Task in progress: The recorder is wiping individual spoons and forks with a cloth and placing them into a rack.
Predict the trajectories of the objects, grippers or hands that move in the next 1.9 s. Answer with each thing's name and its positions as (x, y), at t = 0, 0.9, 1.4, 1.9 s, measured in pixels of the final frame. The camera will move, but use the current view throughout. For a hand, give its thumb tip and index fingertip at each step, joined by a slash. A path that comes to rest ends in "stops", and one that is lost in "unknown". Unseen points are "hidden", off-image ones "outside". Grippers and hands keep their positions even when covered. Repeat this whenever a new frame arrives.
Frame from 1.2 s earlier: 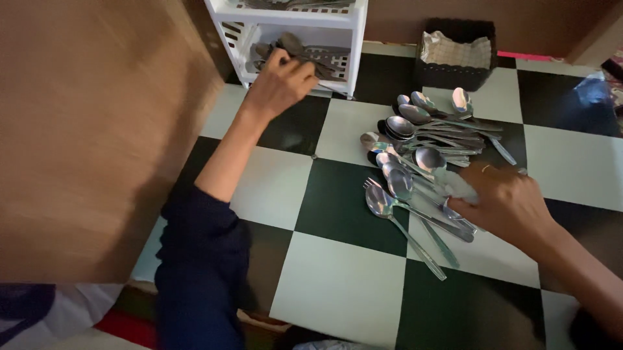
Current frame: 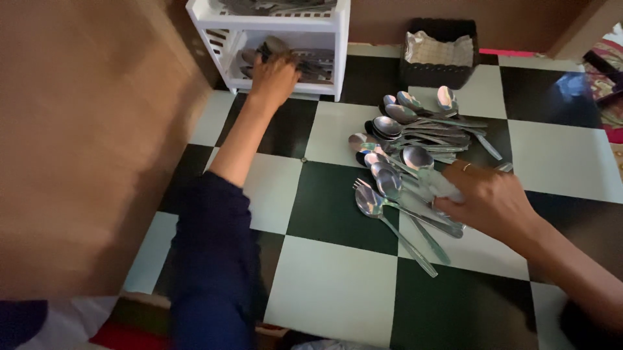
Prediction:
pale wiping cloth: (438, 185) (431, 154) (475, 131) (428, 134)
long steel spoon: hidden (463, 194) (438, 155) (395, 176)
round-bowled steel soup spoon: (418, 159) (459, 207) (474, 245) (474, 245)
left hand: (299, 72)/(294, 59) (421, 204)/(424, 199) (409, 166)/(420, 165) (406, 166)/(409, 173)
right hand: (437, 203)/(452, 182) (431, 171)/(437, 147) (452, 129)/(447, 134) (438, 146)/(450, 121)

